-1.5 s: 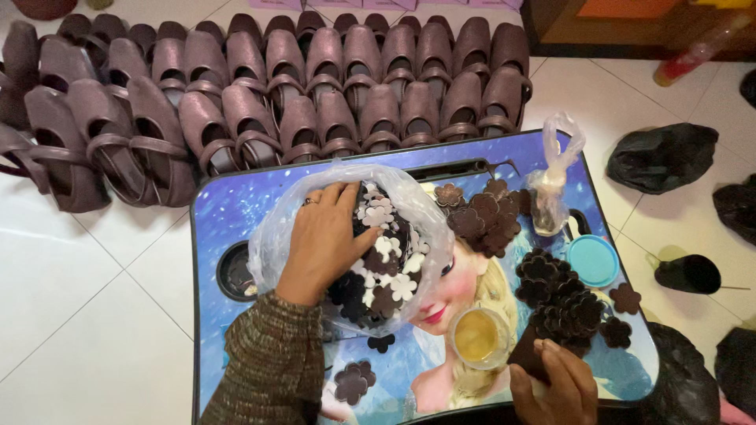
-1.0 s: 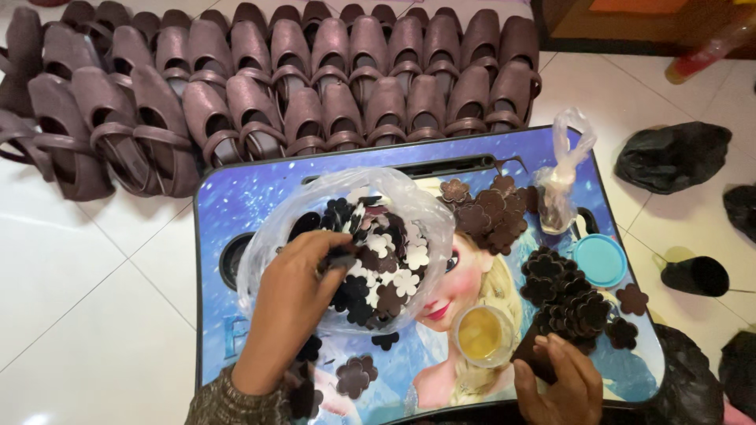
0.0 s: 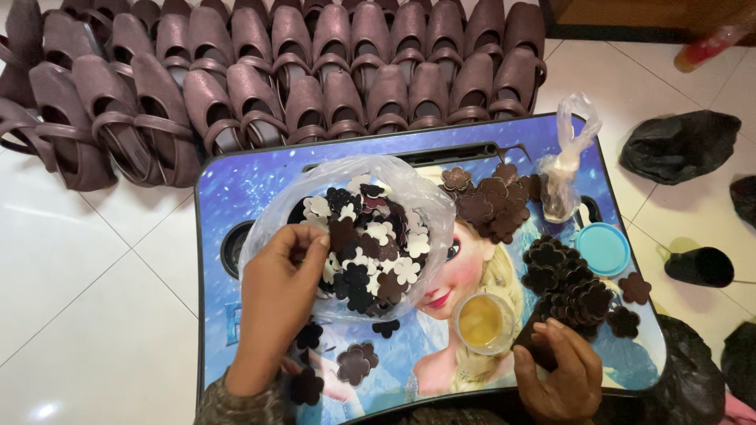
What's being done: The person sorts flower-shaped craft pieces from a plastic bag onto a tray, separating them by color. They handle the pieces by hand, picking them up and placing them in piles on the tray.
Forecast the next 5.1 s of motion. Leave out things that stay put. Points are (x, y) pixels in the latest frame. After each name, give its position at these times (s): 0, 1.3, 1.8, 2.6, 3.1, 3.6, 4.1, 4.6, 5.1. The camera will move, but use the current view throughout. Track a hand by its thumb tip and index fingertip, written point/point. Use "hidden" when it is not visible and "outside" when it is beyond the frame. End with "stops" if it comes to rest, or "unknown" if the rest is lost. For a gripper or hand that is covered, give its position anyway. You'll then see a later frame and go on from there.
larger brown flower cutout: hidden (423, 324) (411, 333) (403, 351) (401, 369) stops
left hand: (320, 243)/(319, 244) (402, 333)/(404, 324) (397, 333)/(393, 321) (395, 350)/(390, 324) (373, 330)/(365, 320) (382, 334)/(368, 305) (389, 331)/(382, 324) (325, 240)/(313, 221) (303, 233)/(292, 211)
right hand: (517, 344)/(552, 329) (429, 346)/(459, 265) (458, 342)/(478, 269) (454, 352)/(463, 285) (510, 350)/(521, 323) (514, 345)/(526, 320) (493, 352)/(509, 323) (502, 340)/(524, 315) (501, 340)/(521, 317)

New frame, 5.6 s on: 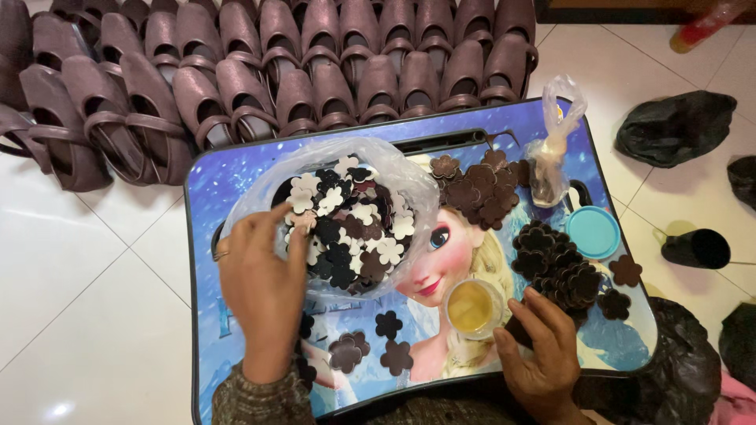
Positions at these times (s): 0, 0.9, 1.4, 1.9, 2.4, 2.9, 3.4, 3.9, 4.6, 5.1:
left hand: (300, 231)/(285, 208) (351, 197)/(339, 173) (326, 240)/(318, 234) (320, 193)/(316, 178) (333, 199)/(319, 184) (339, 227)/(331, 208) (324, 190)/(314, 184) (306, 192)/(315, 167) (335, 205)/(323, 193) (361, 197)/(353, 171)

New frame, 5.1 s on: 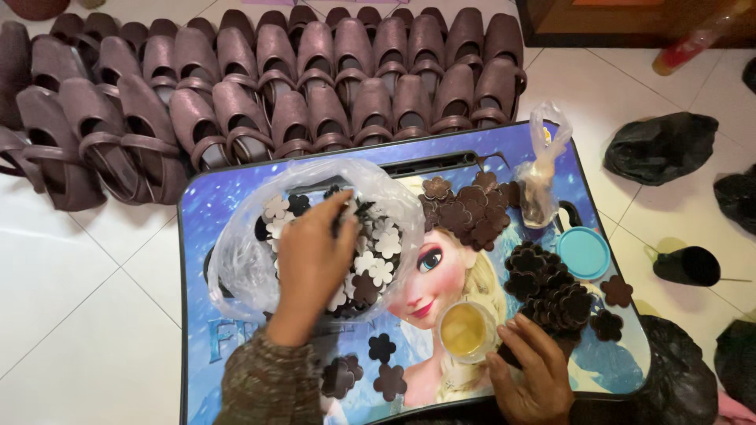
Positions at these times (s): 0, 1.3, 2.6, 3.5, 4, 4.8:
small brown flower cutout with white back: hidden hidden (330, 253) (372, 319) (372, 318) (411, 340)
left hand: (355, 216)/(347, 191) (289, 238)/(283, 225) (322, 277)/(321, 255) (358, 324)/(352, 289) (364, 323)/(352, 288) (390, 352)/(363, 294)
right hand: (489, 352)/(507, 331) (494, 349)/(510, 328) (487, 343)/(497, 326) (436, 379)/(456, 323) (461, 402)/(480, 353) (454, 378)/(430, 358)

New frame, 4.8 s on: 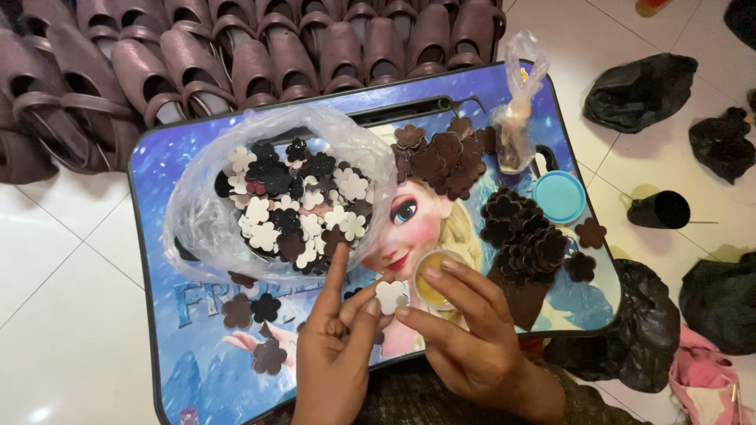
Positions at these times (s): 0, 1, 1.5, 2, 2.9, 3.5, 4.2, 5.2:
small brown flower cutout with white back: (391, 295) (404, 314) (407, 313) (416, 301) (392, 301) (396, 303) (395, 319) (413, 299)
left hand: (370, 308)/(341, 254) (395, 399)/(401, 382) (374, 318)/(298, 262) (390, 326)/(378, 306) (381, 314)/(347, 258) (380, 314)/(345, 259) (379, 315)/(344, 256) (329, 303)/(323, 285)
right hand: (433, 327)/(408, 309) (436, 323)/(446, 271) (427, 312)/(435, 256) (436, 297)/(444, 245) (421, 314)/(403, 302) (425, 323)/(406, 310) (414, 319)/(421, 303) (436, 301)/(448, 240)

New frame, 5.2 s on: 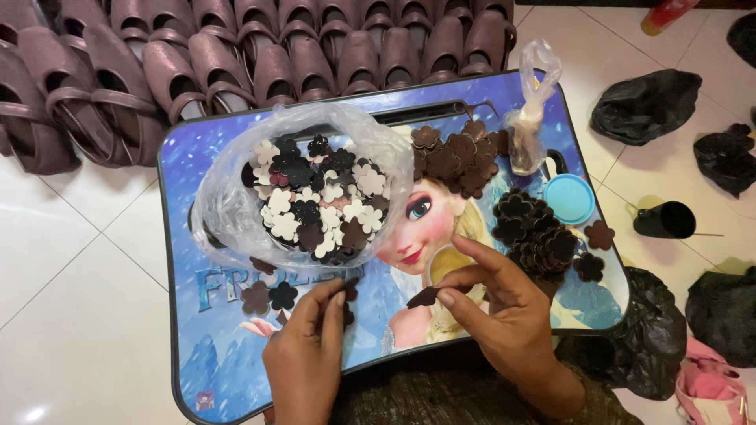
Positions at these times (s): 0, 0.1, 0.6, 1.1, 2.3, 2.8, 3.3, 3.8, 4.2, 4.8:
larger brown flower cutout: (347, 316) (347, 316) (389, 299) (383, 305) (411, 309) (406, 311) stops
small brown flower cutout with white back: (423, 297) (420, 298) (416, 307) (446, 292) (416, 306) (411, 308) (399, 308) stops
left hand: (339, 299)/(333, 282) (333, 302)/(328, 289) (370, 299)/(374, 261) (381, 313)/(377, 266) (378, 299)/(405, 277) (383, 305)/(398, 281) (396, 314)/(384, 271) (392, 314)/(376, 271) (394, 313)/(378, 272) (397, 326)/(373, 276)
right hand: (445, 299)/(458, 241) (443, 300)/(455, 240) (434, 304)/(437, 234) (465, 289)/(474, 217) (434, 302)/(441, 233) (428, 303)/(432, 238) (424, 304)/(430, 244) (415, 312)/(418, 250) stops

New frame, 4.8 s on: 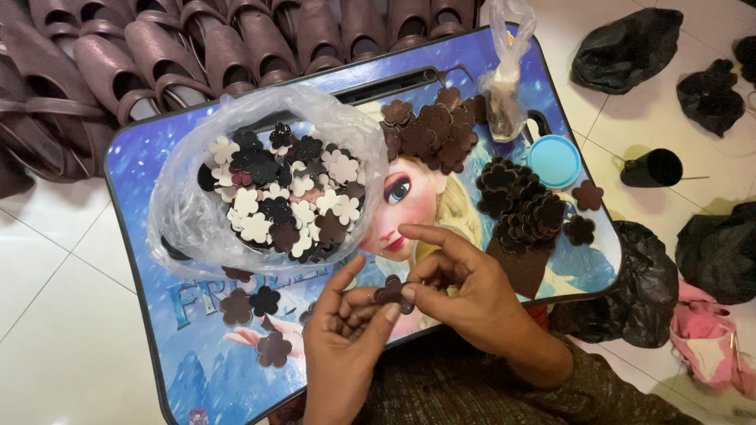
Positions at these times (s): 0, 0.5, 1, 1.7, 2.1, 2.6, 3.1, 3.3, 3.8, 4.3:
larger brown flower cutout: (393, 295) (391, 297) (393, 297) (392, 298) (392, 300) (392, 295) (378, 286) (375, 283) (381, 286) (387, 283)
small brown flower cutout with white back: (395, 294) (393, 295) (394, 296) (393, 297) (394, 299) (392, 294) (379, 286) (377, 283) (382, 285) (388, 282)
left hand: (392, 310)/(362, 262) (396, 308)/(367, 264) (386, 308)/(367, 264) (393, 312)/(365, 261) (384, 302)/(361, 261) (382, 298)/(357, 260) (367, 291)/(340, 259) (365, 290)/(337, 257) (369, 291)/(342, 258) (379, 291)/(349, 256)
right hand: (408, 296)/(404, 233) (407, 299)/(403, 235) (409, 297)/(403, 233) (408, 297)/(402, 232) (409, 292)/(405, 228) (405, 304)/(402, 231) (404, 307)/(410, 223) (395, 311)/(388, 237) (406, 295)/(405, 221) (403, 294)/(405, 221)

